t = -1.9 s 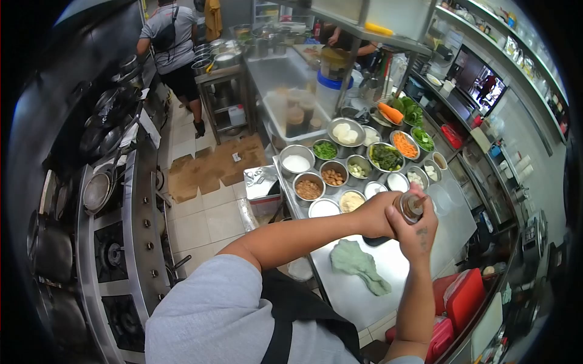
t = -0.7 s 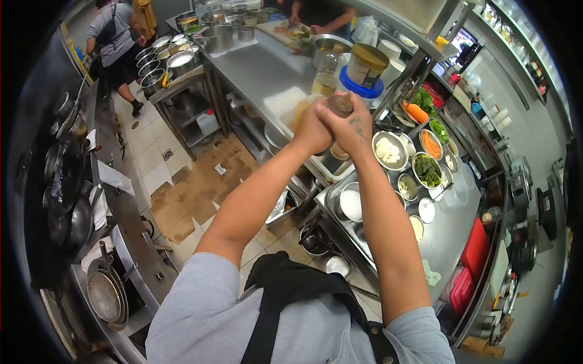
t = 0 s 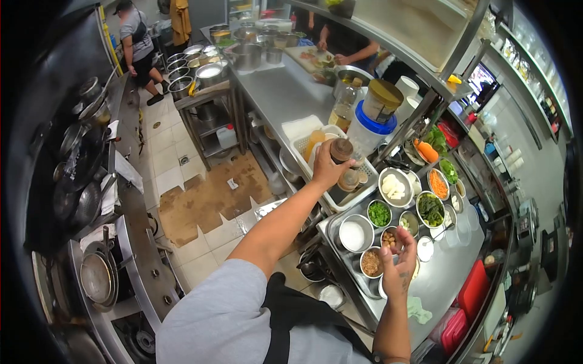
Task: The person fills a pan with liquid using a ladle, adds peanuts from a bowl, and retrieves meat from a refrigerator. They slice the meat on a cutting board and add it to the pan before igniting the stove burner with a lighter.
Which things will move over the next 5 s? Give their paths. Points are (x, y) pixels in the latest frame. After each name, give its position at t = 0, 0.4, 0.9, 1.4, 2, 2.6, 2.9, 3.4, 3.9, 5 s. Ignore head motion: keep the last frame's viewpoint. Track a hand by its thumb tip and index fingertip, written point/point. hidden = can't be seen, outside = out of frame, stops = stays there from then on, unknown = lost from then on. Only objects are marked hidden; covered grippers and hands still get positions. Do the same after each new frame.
brown pepper grinder: (341, 152) (335, 162) hidden hidden hidden hidden hidden hidden hidden hidden
silver pan with black handle: hidden hidden (220, 333) (220, 333) (220, 333) (220, 333) (220, 333) (215, 340) (209, 332) outside
left hand: (352, 157)/(335, 138) (340, 168)/(322, 157) (176, 256)/(178, 257) (194, 339)/(196, 340) outside outside outside outside outside outside
right hand: (384, 247)/(402, 227) (369, 303)/(377, 283) (278, 299)/(279, 283) (202, 322)/(185, 322) outside (271, 359)/(271, 353) (240, 346)/(237, 336) (220, 341)/(222, 338) (248, 344)/(253, 340) outside

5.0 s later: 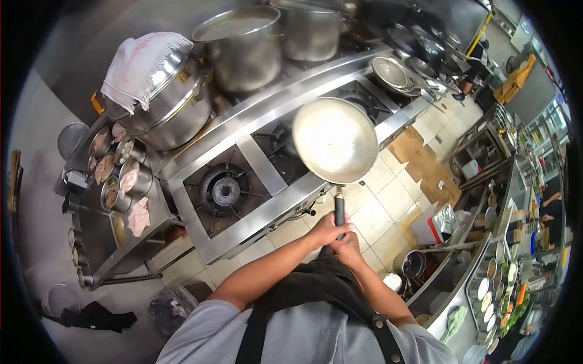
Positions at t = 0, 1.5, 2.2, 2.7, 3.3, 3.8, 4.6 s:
silver pan with black handle: (335, 143) (307, 89) (334, 54) (339, 50) (345, 43) (352, 34) (350, 25)
long metal ladle: (314, 5) (306, 0) outside (359, 7) (362, 5) (354, 3) outside
left hand: (351, 222)/(347, 217) (330, 146)/(323, 147) (372, 107)/(365, 107) (370, 106)/(364, 105) (369, 96)/(363, 96) (372, 82)/(366, 81) (368, 66)/(365, 68)
right hand: (329, 237)/(332, 240) (336, 4)/outside (396, 19)/(386, 16) (396, 24)/(392, 20) (393, 18)/(394, 21) (369, 2)/(370, 4) outside

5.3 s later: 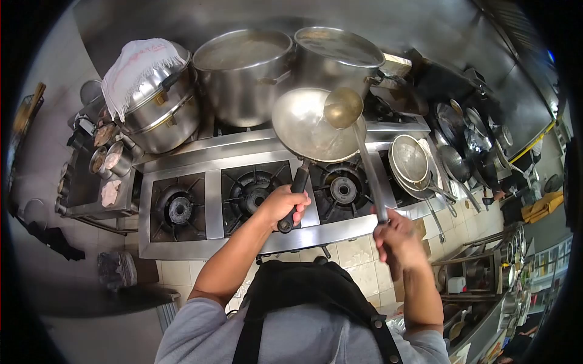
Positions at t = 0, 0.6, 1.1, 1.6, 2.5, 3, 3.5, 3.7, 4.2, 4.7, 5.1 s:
silver pan with black handle: (315, 127) (338, 104) (338, 98) (335, 95) (323, 112) (337, 92) (340, 97) (338, 97) (336, 91) (318, 102) (310, 113)
long metal ladle: (364, 159) (398, 80) (373, 55) (380, 41) (356, 170) (398, 75) (381, 56) (379, 46) (391, 42) (365, 135) (351, 173)
left hand: (309, 197)/(303, 196) (328, 181)/(323, 178) (330, 173)/(325, 171) (327, 167)/(321, 167) (313, 187)/(307, 188) (331, 172)/(326, 171) (337, 175)/(333, 173) (336, 171)/(331, 170) (332, 164)/(327, 163) (314, 173)/(308, 174) (306, 190)/(302, 186)
right hand: (380, 228)/(373, 214) (427, 135)/(416, 126) (385, 58)/(387, 61) (412, 31)/(390, 37) (372, 252)/(376, 231) (428, 130)/(419, 125) (396, 54)/(395, 55) (406, 36)/(389, 41) (423, 36)/(401, 41) (396, 175)/(378, 171) (376, 259)/(383, 236)

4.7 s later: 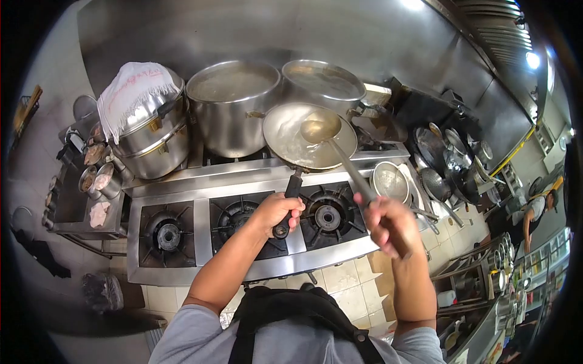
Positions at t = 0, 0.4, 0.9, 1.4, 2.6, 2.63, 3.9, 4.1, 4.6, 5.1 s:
silver pan with black handle: (307, 138) (299, 149) (319, 133) (322, 135) (312, 136) (311, 137) (320, 133) (317, 134) (315, 138) (313, 172)
long metal ladle: (349, 168) (336, 202) (365, 102) (356, 90) (358, 155) (356, 158) (352, 102) (357, 96) (363, 128) (335, 197)
left hand: (304, 202)/(298, 204) (297, 218)/(292, 215) (321, 203)/(317, 200) (324, 200)/(321, 201) (307, 196)/(305, 194) (306, 197)/(303, 195) (301, 197)/(298, 196) (297, 197)/(294, 196) (289, 200)/(288, 197) (288, 230)/(287, 227)
right hand: (376, 201)/(361, 199) (363, 277)/(368, 256) (377, 123)/(379, 129) (387, 79)/(372, 83) (391, 188)/(372, 183) (386, 198)/(369, 190) (365, 110)/(362, 115) (373, 91)/(362, 95) (399, 148)/(371, 140) (333, 255)/(339, 240)

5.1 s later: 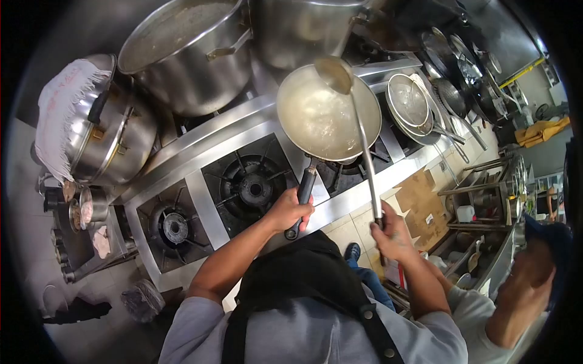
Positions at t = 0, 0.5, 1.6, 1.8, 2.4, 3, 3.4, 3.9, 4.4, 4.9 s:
silver pan with black handle: (328, 115) (342, 135) (356, 136) (356, 137) (357, 139) (362, 140) (359, 139) (367, 144) (371, 143) (363, 144)
long metal ladle: (363, 141) (361, 138) outside outside outside hidden hidden hidden hidden hidden
left hand: (313, 206)/(310, 201) (321, 211)/(318, 208) (344, 206)/(339, 206) (344, 212)/(337, 207) (316, 220)/(309, 214) (295, 238)/(293, 238) (297, 242)/(296, 241) (328, 232)/(323, 225) (367, 206)/(360, 210) (376, 207)/(370, 211)
right hand: (374, 224)/(377, 202) (333, 216)/(339, 205) outside (351, 6)/outside (344, 192)/(337, 200) (342, 194)/(336, 205) (349, 200)/(341, 208) (348, 254)/(350, 248) (397, 243)/(399, 239) (402, 256)/(405, 253)

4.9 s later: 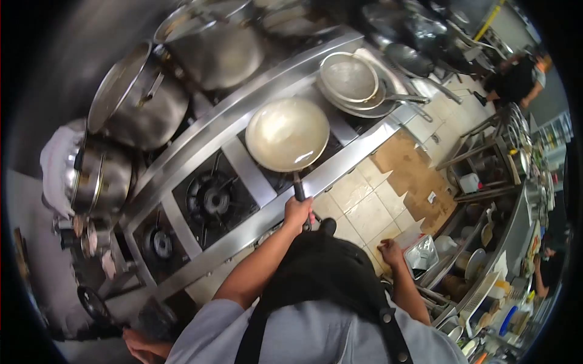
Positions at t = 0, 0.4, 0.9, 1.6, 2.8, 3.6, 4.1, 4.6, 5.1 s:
yellow utility lighter: hidden hidden hidden hidden (338, 170) (325, 164) (327, 166) (351, 248) outside
left hand: (314, 196)/(309, 200) (315, 192)/(311, 195) (323, 188)/(316, 192) (296, 217)/(299, 218) (293, 217)/(298, 211) (337, 295)/(338, 292) (336, 306)/(337, 302) (337, 301)/(338, 296) outside
right hand: (379, 244)/(383, 240) (431, 265)/(437, 259) unknown

